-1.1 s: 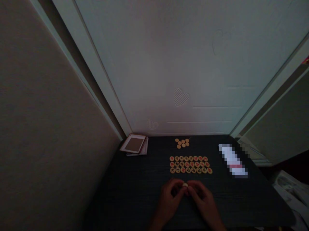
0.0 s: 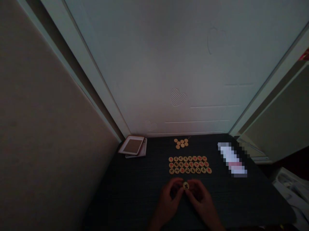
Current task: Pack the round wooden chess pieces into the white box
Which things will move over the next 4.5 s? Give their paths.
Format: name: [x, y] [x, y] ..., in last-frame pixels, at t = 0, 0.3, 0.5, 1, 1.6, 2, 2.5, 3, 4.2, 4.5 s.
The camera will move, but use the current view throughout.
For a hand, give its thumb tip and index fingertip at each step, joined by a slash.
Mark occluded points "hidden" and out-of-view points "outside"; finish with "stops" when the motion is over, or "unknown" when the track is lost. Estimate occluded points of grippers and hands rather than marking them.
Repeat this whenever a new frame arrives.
round wooden chess piece: [186, 185] [187, 186] [197, 171] [202, 152] stops
round wooden chess piece: [186, 144] [186, 144] [186, 144] [186, 144] [186, 144] [186, 144] [186, 145] [187, 179] [187, 188] [186, 188]
left hand: [183, 188]/[183, 182] [183, 187]/[184, 183] [184, 188]/[185, 184] [184, 189]/[185, 185] [184, 190]/[186, 186] [183, 190]/[186, 186] [183, 191]/[186, 187] [183, 188]/[186, 185] [186, 189]/[187, 190] [184, 187]/[185, 187]
right hand: [187, 190]/[186, 184] [187, 190]/[186, 186] [198, 174]/[199, 172] [203, 150]/[203, 151] [203, 151]/[202, 152] [193, 145]/[191, 143] [187, 145]/[185, 145] [190, 184]/[187, 177] [190, 192]/[185, 188] [187, 194]/[184, 187]

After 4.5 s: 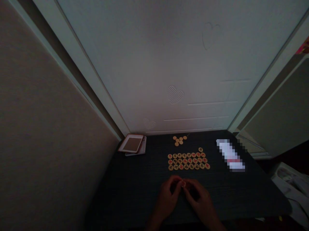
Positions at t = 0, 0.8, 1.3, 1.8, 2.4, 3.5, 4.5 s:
round wooden chess piece: [183, 184] [183, 184] [184, 183] [198, 144] [196, 149] hidden [196, 149]
round wooden chess piece: [185, 138] [185, 138] [185, 138] [185, 138] [185, 138] [185, 141] [184, 183]
right hand: [185, 190]/[182, 183] [187, 187]/[182, 182] [186, 187]/[183, 185] [199, 143]/[198, 142] [197, 148]/[196, 148] [186, 142]/[184, 140] [185, 187]/[183, 184]

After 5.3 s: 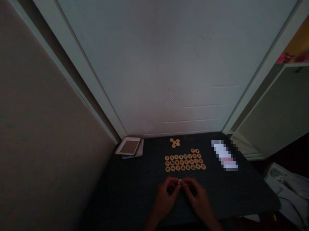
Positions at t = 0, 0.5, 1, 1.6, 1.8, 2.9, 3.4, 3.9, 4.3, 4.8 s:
round wooden chess piece: [180, 182] [181, 183] [168, 161] [167, 152] stops
round wooden chess piece: [174, 146] [174, 146] [174, 146] [174, 146] [174, 146] [180, 183] stops
left hand: [180, 185]/[181, 183] [182, 188]/[182, 182] [170, 164]/[170, 159] [167, 151]/[168, 150] [166, 150]/[167, 149] [181, 185]/[181, 183] [180, 186]/[182, 184] [181, 188]/[182, 183] [180, 187]/[181, 182] [177, 184]/[180, 183]

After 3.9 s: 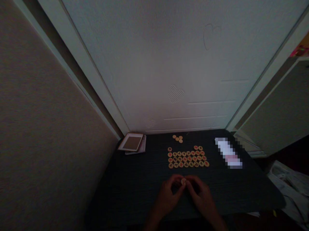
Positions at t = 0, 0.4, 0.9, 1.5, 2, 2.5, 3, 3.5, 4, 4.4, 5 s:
round wooden chess piece: [183, 182] [184, 181] [183, 182] [184, 184] [181, 143] [174, 148] stops
round wooden chess piece: [181, 141] [181, 141] [181, 141] [181, 141] [181, 141] [181, 141] [181, 141] [181, 141] [181, 141] [185, 167] [181, 179]
left hand: [185, 185]/[186, 180] [184, 184]/[185, 179] [181, 180]/[184, 180] [182, 182]/[185, 182] [181, 183]/[184, 183] [181, 186]/[185, 186] [181, 186]/[185, 185] [181, 186]/[185, 185] [181, 186]/[185, 185] [180, 180]/[181, 176] [182, 181]/[182, 179]
right hand: [186, 183]/[184, 181] [185, 184]/[185, 177] [184, 186]/[183, 181] [185, 184]/[185, 184] [180, 145]/[180, 143] [174, 147]/[174, 148] [171, 148]/[170, 149] [179, 140]/[178, 140] [180, 142]/[181, 142] [186, 171]/[184, 164] [184, 185]/[181, 183]

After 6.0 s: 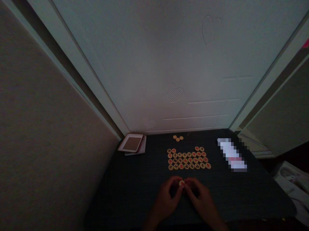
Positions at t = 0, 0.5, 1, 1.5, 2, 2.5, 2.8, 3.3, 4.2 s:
round wooden chess piece: [182, 184] [185, 183] [181, 146] [178, 149] stops
round wooden chess piece: [175, 137] [175, 137] [175, 137] [175, 137] [175, 137] [175, 137] [175, 137] [174, 136] [185, 183]
left hand: [183, 186]/[184, 181] [183, 188]/[185, 180] [181, 189]/[185, 185] [181, 190]/[185, 187] [181, 190]/[185, 187] [180, 184]/[183, 191] [181, 165]/[183, 165] [184, 138]/[183, 132] [188, 187]/[189, 182]
right hand: [184, 186]/[182, 184] [185, 184]/[185, 183] [180, 146]/[179, 145] [179, 148]/[179, 148] [179, 144]/[179, 147] [192, 184]/[191, 188] [192, 184]/[190, 185] [193, 183]/[190, 183] [190, 189]/[186, 184]

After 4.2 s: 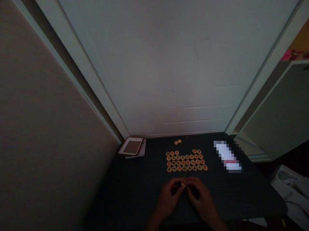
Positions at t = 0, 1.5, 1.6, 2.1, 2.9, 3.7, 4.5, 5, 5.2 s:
round wooden chess piece: [183, 185] [185, 182] [186, 183] [194, 159] [190, 151] stops
round wooden chess piece: [180, 141] [180, 141] [180, 141] [180, 141] [180, 141] [180, 141] [182, 142] [185, 181] [184, 183]
left hand: [185, 186]/[187, 182] [184, 185]/[186, 180] [184, 185]/[187, 182] [184, 186]/[187, 183] [183, 187]/[187, 187] [183, 188]/[187, 187] [183, 188]/[187, 188] [182, 184]/[183, 177] [183, 185]/[186, 182]
right hand: [187, 189]/[184, 185] [185, 187]/[185, 181] [186, 186]/[185, 183] [194, 160]/[192, 157] [190, 149]/[190, 151] [191, 148]/[190, 149] [182, 144]/[180, 142] [187, 185]/[183, 180] [185, 188]/[182, 185]

